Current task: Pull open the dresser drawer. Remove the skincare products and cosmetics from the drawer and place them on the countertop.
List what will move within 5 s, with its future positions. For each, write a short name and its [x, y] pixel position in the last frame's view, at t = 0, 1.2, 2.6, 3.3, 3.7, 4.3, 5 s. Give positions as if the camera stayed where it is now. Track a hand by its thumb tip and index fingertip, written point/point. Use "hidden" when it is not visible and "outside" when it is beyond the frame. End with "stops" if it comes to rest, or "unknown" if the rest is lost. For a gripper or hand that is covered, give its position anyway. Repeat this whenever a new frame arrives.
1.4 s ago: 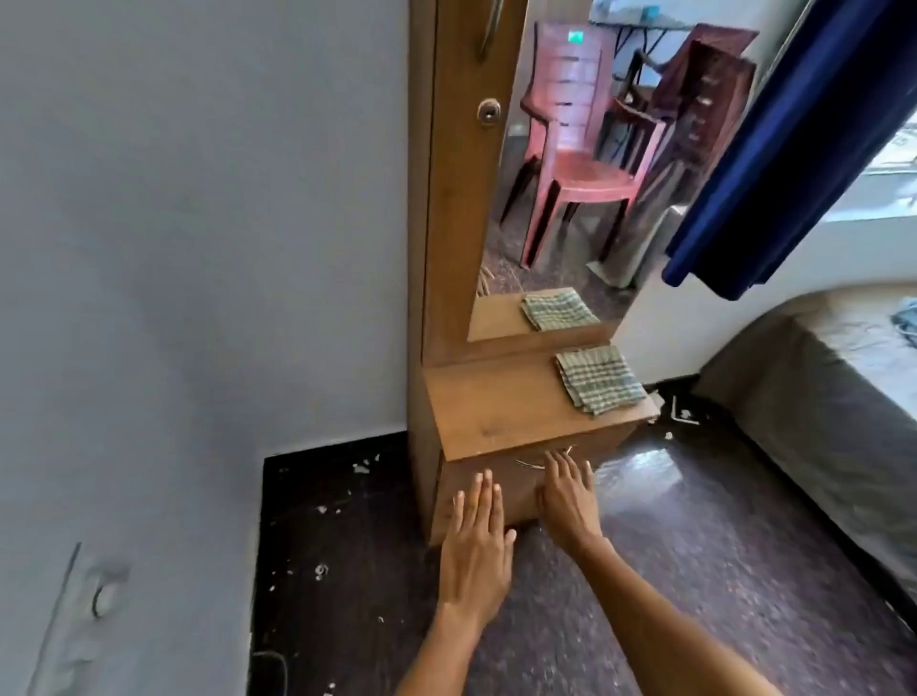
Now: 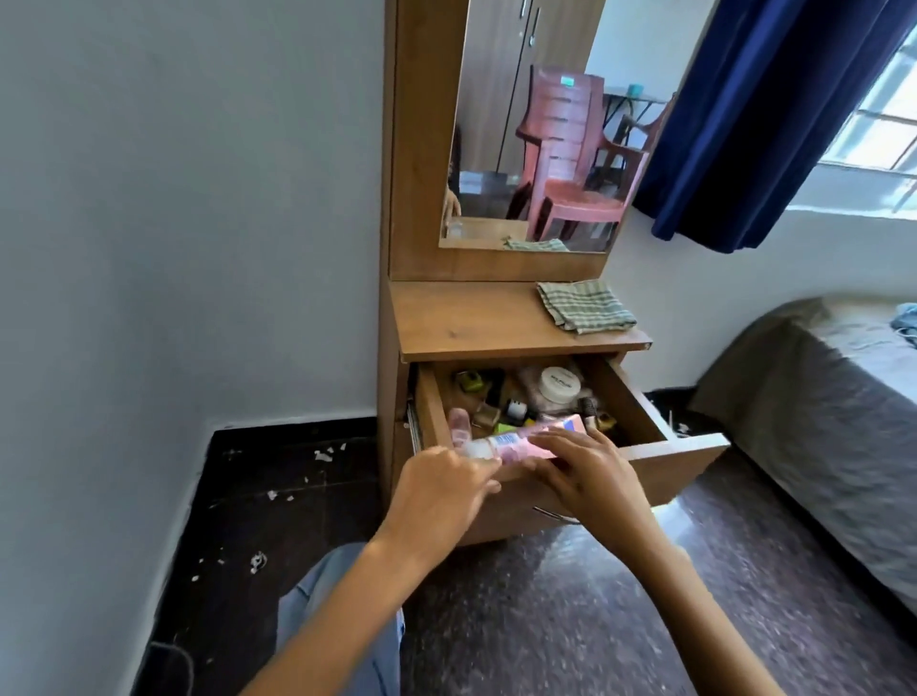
pink Vaseline lotion tube: [527, 442] [531, 481] [543, 326] [496, 237] [466, 251] [458, 234] [458, 234]
left hand: [493, 508]/[494, 479] [512, 424]/[513, 424] [524, 372]/[520, 357] [495, 325]/[474, 274] [474, 310]/[449, 262] [461, 321]/[446, 293] [492, 380]/[500, 368]
right hand: [530, 457]/[529, 445] [531, 470]/[513, 439] [531, 372]/[538, 358] [477, 292]/[499, 271] [465, 302]/[478, 275] [504, 314]/[511, 292] [508, 412]/[501, 399]

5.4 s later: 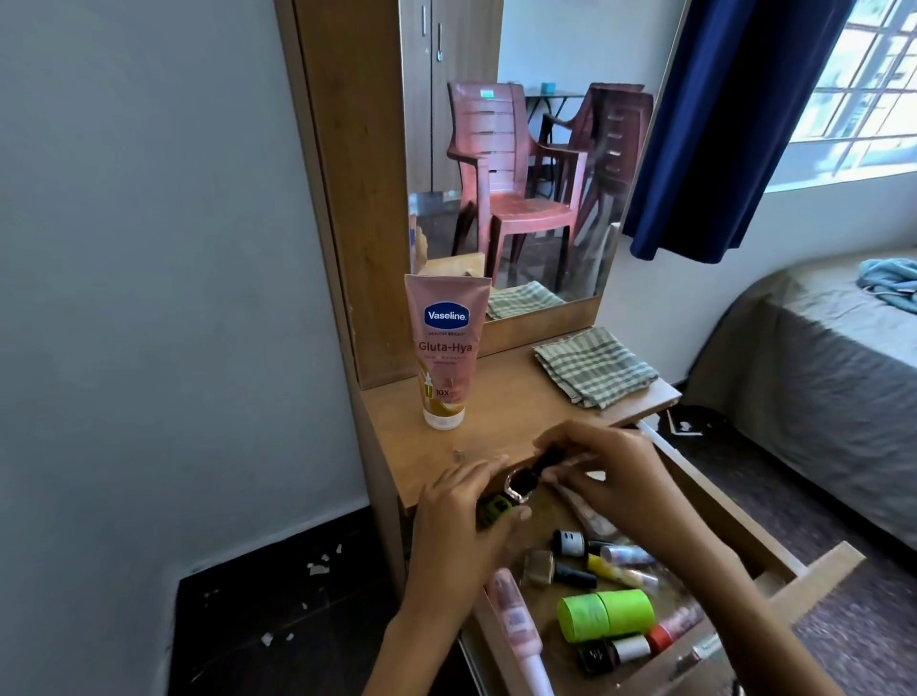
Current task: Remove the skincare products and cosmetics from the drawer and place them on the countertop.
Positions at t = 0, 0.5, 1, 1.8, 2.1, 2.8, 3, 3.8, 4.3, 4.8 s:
small dark nail polish with black cap: [530, 476] [463, 432] [444, 423] stops
pink bottle with white cap: [520, 629] [520, 629] [520, 629] [544, 559] [516, 416] [482, 392] [488, 395] stops
beige nail polish with black cap: [553, 571] [553, 571] [553, 571] [553, 571] [553, 571] [553, 571] [553, 571] [553, 571] [550, 563] [537, 487]
left hand: [534, 504]/[516, 449] [477, 449]/[467, 422] [461, 441]/[439, 408] [462, 485]/[473, 466] [478, 466]/[487, 434] [471, 466]/[476, 445] [470, 465]/[476, 446] [534, 512]/[544, 501] [527, 519]/[544, 502] [538, 509]/[535, 486]
right hand: [546, 473]/[536, 452] [483, 435]/[472, 409] [519, 508]/[506, 501] [553, 551]/[526, 522] [508, 458]/[507, 429] [479, 422]/[493, 385] [476, 433]/[493, 398] [562, 551]/[551, 527] [542, 576]/[533, 545] [518, 508]/[521, 468]

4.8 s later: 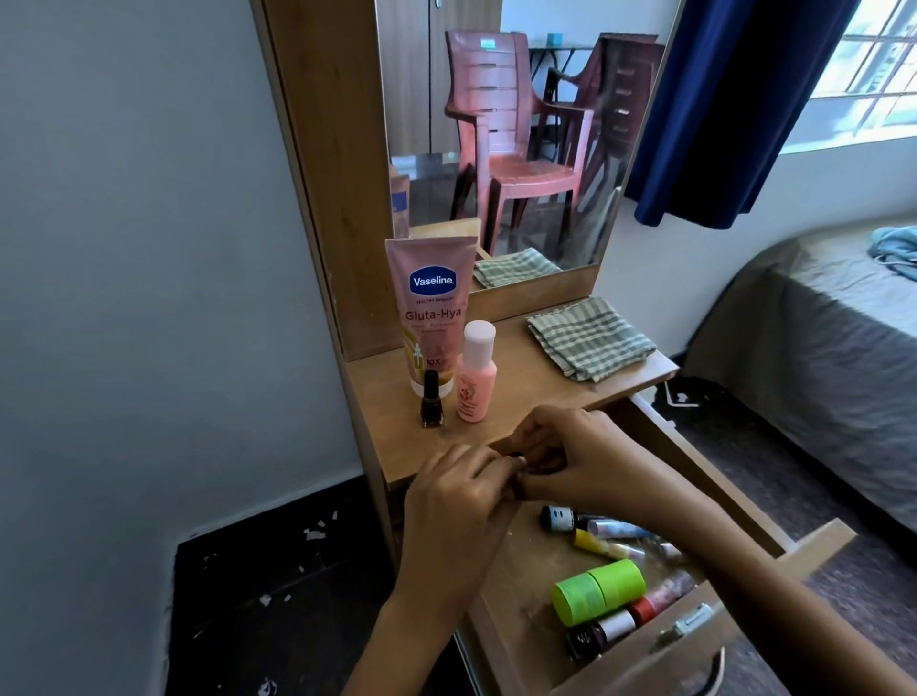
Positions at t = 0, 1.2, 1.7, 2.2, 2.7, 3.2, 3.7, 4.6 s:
beige nail polish with black cap: [519, 468] [428, 422] stops
lime green roll-on bottle: [598, 591] [567, 570] [529, 419] [511, 379] stops
green nail polish with black cap: [495, 478] [495, 478] [495, 478] [495, 478] [495, 478] [520, 476] [545, 475] [535, 378]
left hand: [523, 486]/[521, 463] [521, 513]/[516, 486] [512, 473]/[485, 426] [519, 487]/[517, 467] [504, 494]/[507, 484] [518, 482]/[526, 473] [549, 486]/[551, 464] [552, 486]/[551, 469]
right hand: [502, 486]/[507, 444] [562, 590]/[544, 547] [508, 447]/[539, 402] [497, 405]/[518, 365] [567, 452]/[573, 448] [557, 497]/[560, 492] [544, 487]/[547, 483] [532, 389]/[541, 364]

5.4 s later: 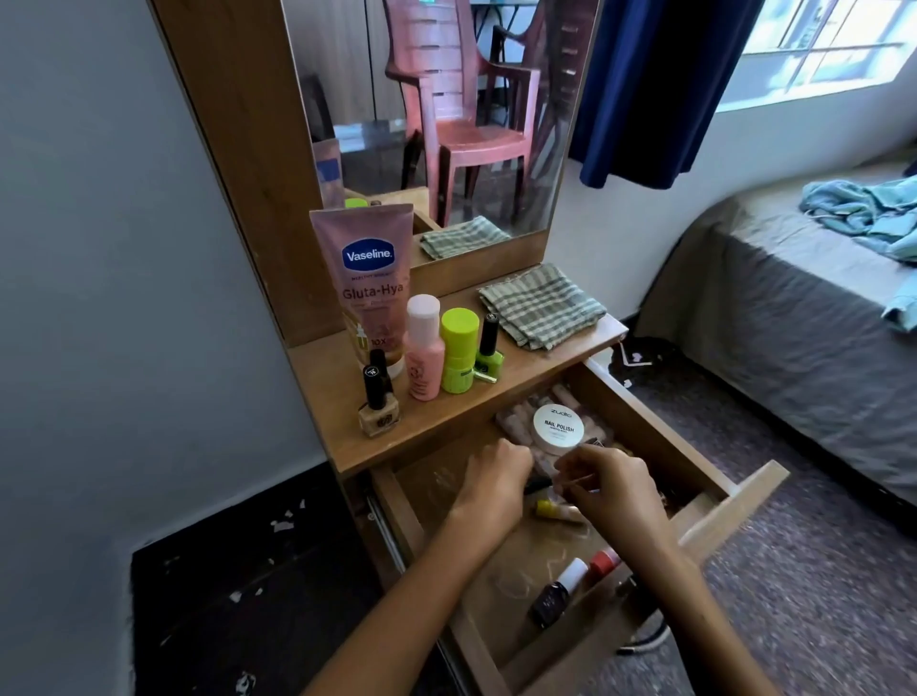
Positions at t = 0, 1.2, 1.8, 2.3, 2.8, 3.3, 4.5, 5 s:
black nail polish with white label: [534, 484] [422, 388] stops
dark nail polish with white cap: [557, 593] [557, 593] [557, 593] [557, 593] [563, 555] [482, 435] [351, 415] [359, 398]
left hand: [509, 480]/[519, 469] [430, 455]/[424, 427] [541, 576]/[529, 551] [551, 564]/[543, 536] [554, 548]/[551, 509] [500, 451]/[483, 431] [368, 421]/[353, 409] [397, 441]/[377, 429]
right hand: [561, 486]/[555, 467] [411, 408]/[443, 401] [536, 513]/[523, 493] [563, 513]/[548, 497] [566, 487]/[560, 473] [522, 441]/[510, 431] [469, 444]/[464, 435] [496, 447]/[490, 439]

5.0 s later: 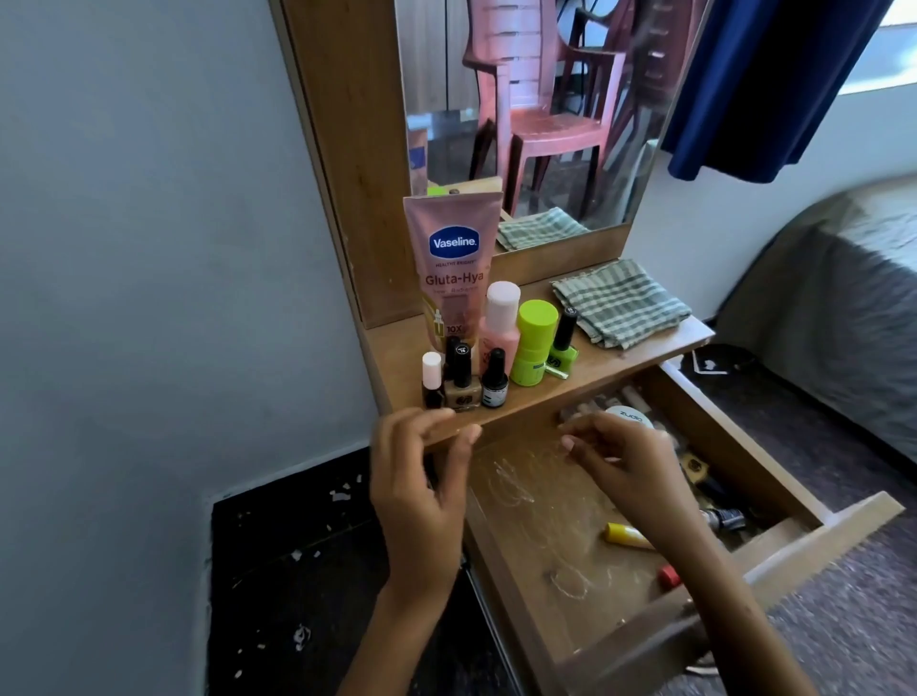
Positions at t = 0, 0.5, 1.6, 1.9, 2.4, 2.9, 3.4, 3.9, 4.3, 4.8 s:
yellow lip balm: [629, 537] [629, 537] [560, 368] [536, 369] stops
blue lip balm: [661, 499] [661, 499] [661, 499] [661, 499] [661, 499] [661, 499] [656, 508] [586, 420] [565, 358] [554, 355]
left hand: [471, 429]/[453, 414] [629, 521]/[626, 502] [551, 441]/[538, 390] [545, 445]/[542, 412] [555, 450]/[557, 449] [632, 497]/[628, 476] [617, 492]/[613, 471] [572, 432]/[566, 386] [572, 478]/[555, 396] [585, 505]/[576, 423]
right hand: [564, 445]/[559, 437] [656, 497]/[648, 472] [535, 396]/[554, 370] [519, 388]/[541, 372] [545, 422]/[566, 399] [677, 510]/[667, 487] [652, 513]/[633, 474] [568, 439]/[572, 416] [552, 379]/[566, 355] [585, 398]/[596, 381]

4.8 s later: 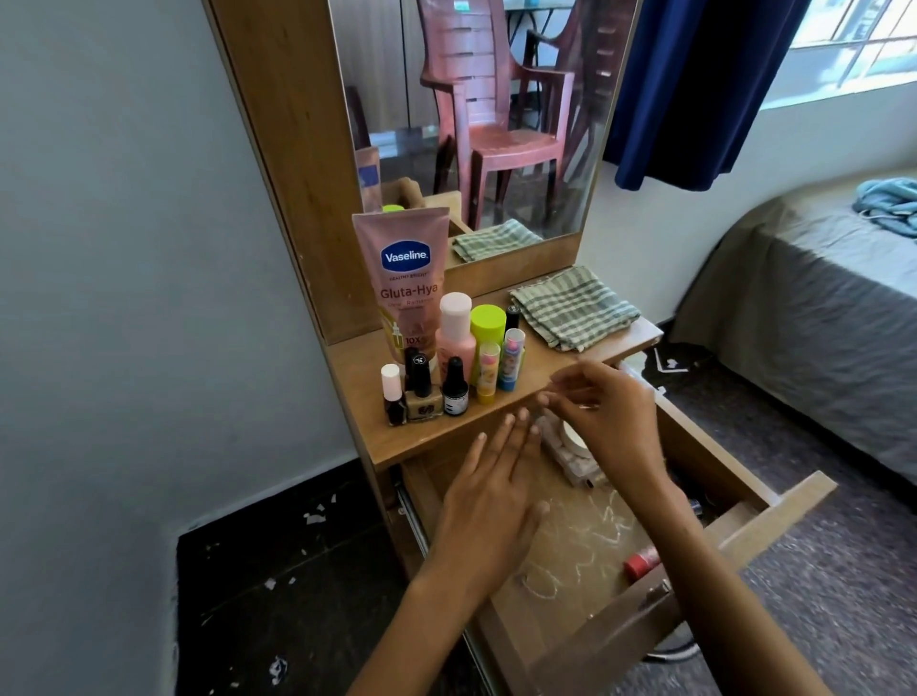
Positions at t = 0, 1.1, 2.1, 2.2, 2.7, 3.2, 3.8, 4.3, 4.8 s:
round white nail polish remover jar: [576, 438] [591, 449] [323, 371] [328, 364] [361, 361] stops
red and pink lip balm: [643, 563] [643, 563] [643, 563] [643, 563] [643, 563] [643, 563] [643, 563] [675, 543] [585, 444]
left hand: [548, 504]/[535, 425] [600, 465]/[590, 428] [358, 387]/[323, 348] [361, 378]/[327, 342] [374, 376]/[361, 340] [385, 419]/[385, 409] [645, 556]/[620, 542] [647, 531]/[632, 503] [568, 468]/[563, 449]
right hand: [542, 399]/[551, 382] [600, 445]/[594, 434] [481, 487]/[478, 472] [484, 490]/[480, 472] [483, 488]/[476, 468] [513, 487]/[508, 465] [636, 465]/[632, 449] [652, 473]/[646, 460] [564, 454]/[569, 437]

